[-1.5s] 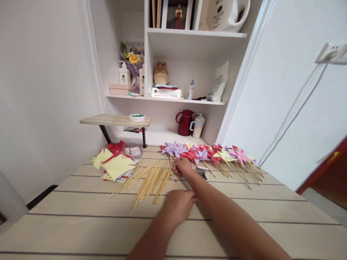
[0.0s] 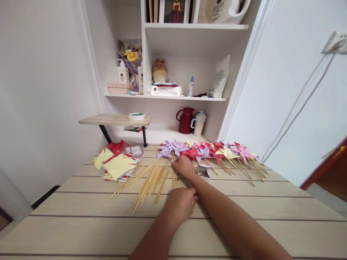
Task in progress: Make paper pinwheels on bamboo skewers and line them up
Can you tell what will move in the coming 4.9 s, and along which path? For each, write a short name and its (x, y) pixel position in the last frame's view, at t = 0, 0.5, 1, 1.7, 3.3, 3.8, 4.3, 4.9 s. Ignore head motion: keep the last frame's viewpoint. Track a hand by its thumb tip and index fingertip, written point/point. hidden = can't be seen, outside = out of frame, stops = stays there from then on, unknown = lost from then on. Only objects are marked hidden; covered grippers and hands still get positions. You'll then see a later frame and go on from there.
purple paper pinwheel on a skewer: (167, 150) (170, 147) (169, 150) (169, 150) (227, 135) (245, 143) (238, 146) (237, 151)
left hand: (196, 197)/(196, 199) (197, 197)/(197, 200) (197, 197)/(198, 198) (197, 197)/(197, 198) (191, 190)/(193, 195) (182, 181)/(183, 184) (184, 183)/(185, 185) (184, 184)/(186, 186)
right hand: (174, 165)/(175, 165) (178, 159)/(179, 163) (175, 156)/(177, 160) (177, 162)/(178, 163) (229, 154)/(230, 161) (250, 161)/(246, 165) (249, 165)/(244, 167) (255, 165)/(254, 161)

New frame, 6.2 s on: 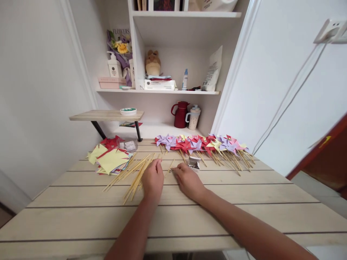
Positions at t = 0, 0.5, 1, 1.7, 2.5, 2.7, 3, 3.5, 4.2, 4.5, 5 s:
yellow paper square with diagonal slits: (112, 160) (112, 160) (112, 160) (112, 160) (115, 156) (114, 155) (110, 154) (103, 146) (182, 158) (188, 154) (184, 172)
bamboo skewer: (170, 167) (167, 170) (162, 174) (153, 180) (153, 180) (153, 180) (153, 180) (153, 180) hidden hidden hidden
left hand: (158, 163)/(162, 161) (156, 161)/(160, 162) (153, 162)/(157, 162) (126, 163)/(130, 161) (121, 165)/(119, 164) (119, 162)/(117, 166) (108, 157)/(110, 164) (96, 147)/(99, 145) (179, 171)/(184, 164) (163, 156)/(159, 145) (171, 163)/(177, 158)
right hand: (178, 175)/(172, 172) (170, 180)/(163, 175) (161, 192)/(156, 195) (168, 177)/(164, 179) (165, 182)/(162, 185) (164, 182)/(161, 186) (164, 184)/(161, 188) (167, 175)/(163, 176) (187, 158)/(186, 154) (194, 152)/(193, 148) (186, 160)/(181, 157)

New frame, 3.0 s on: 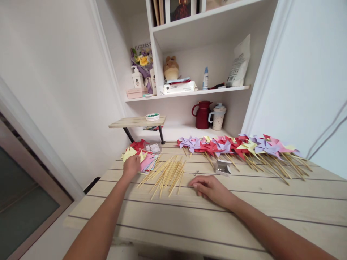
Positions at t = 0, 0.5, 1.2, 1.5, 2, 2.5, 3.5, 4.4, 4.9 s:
yellow paper square with diagonal slits: (140, 155) (135, 148) (210, 160) (216, 156) (214, 174) (215, 186) (195, 164) (200, 166) (203, 166)
left hand: (139, 158)/(141, 164) (131, 149)/(132, 147) (208, 173)/(213, 166) (190, 158)/(184, 147) (199, 165)/(204, 160) (207, 174)/(211, 176) (194, 162)/(194, 162) (200, 166)/(202, 167) (201, 167)/(204, 171)
right hand: (193, 185)/(189, 189) (196, 177)/(191, 177) (215, 160)/(214, 156) (224, 153)/(221, 150) (215, 162)/(210, 159) (211, 169)/(205, 165) (206, 177)/(202, 174) (205, 175)/(203, 175) (205, 173)/(205, 176)

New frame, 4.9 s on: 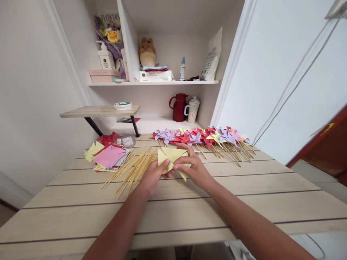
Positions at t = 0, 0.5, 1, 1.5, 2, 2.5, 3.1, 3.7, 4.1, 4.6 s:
yellow paper square with diagonal slits: (172, 159) (169, 158) (172, 163) (180, 156) (170, 160) (168, 161) (167, 162) (165, 160) (168, 158) (169, 156)
left hand: (171, 160)/(174, 164) (170, 158)/(172, 160) (171, 160)/(172, 158) (164, 154)/(167, 147) (168, 158)/(170, 157) (166, 158)/(169, 157) (166, 158)/(170, 157) (163, 158)/(168, 155) (168, 158)/(172, 157) (167, 157)/(172, 155)
right hand: (174, 165)/(174, 169) (174, 164)/(177, 166) (181, 155)/(181, 143) (183, 151)/(181, 150) (179, 159)/(179, 145) (173, 168)/(167, 160) (172, 174)/(169, 163) (173, 171)/(167, 164) (176, 167)/(171, 166) (172, 166)/(175, 168)

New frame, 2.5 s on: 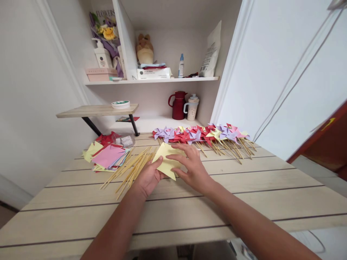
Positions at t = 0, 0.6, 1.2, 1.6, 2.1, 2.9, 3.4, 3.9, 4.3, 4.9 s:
yellow paper square with diagonal slits: (167, 160) (167, 161) (164, 158) (167, 157) (168, 155) (169, 155) (168, 155) (176, 159) (178, 162) (188, 144)
left hand: (165, 157)/(168, 155) (165, 157)/(169, 155) (163, 156)/(167, 154) (167, 157)/(171, 155) (167, 156)/(172, 154) (174, 163)/(174, 157) (175, 162)/(173, 159) (177, 164)/(175, 164) (177, 163)/(172, 157) (161, 147)/(164, 143)
right hand: (172, 167)/(166, 159) (171, 173)/(168, 162) (173, 170)/(167, 163) (175, 166)/(170, 165) (172, 165)/(174, 167) (174, 162)/(177, 163) (175, 161)/(178, 162) (175, 164)/(174, 154) (175, 162)/(177, 160) (190, 144)/(188, 140)

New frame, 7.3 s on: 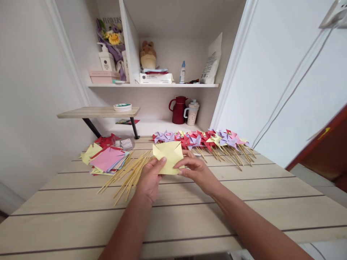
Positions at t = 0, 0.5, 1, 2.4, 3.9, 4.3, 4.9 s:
yellow paper square with diagonal slits: (168, 157) (173, 157) (175, 158) (180, 159) (177, 164) (166, 159) (165, 161)
left hand: (168, 157)/(169, 154) (174, 161)/(174, 158) (176, 162)/(176, 160) (170, 164)/(175, 165) (179, 163)/(175, 161) (165, 157)/(163, 159) (165, 158)/(163, 161)
right hand: (177, 172)/(176, 168) (177, 165)/(180, 170) (176, 166)/(180, 169) (178, 166)/(180, 152) (182, 159)/(177, 161) (179, 166)/(182, 147) (175, 168)/(172, 163)

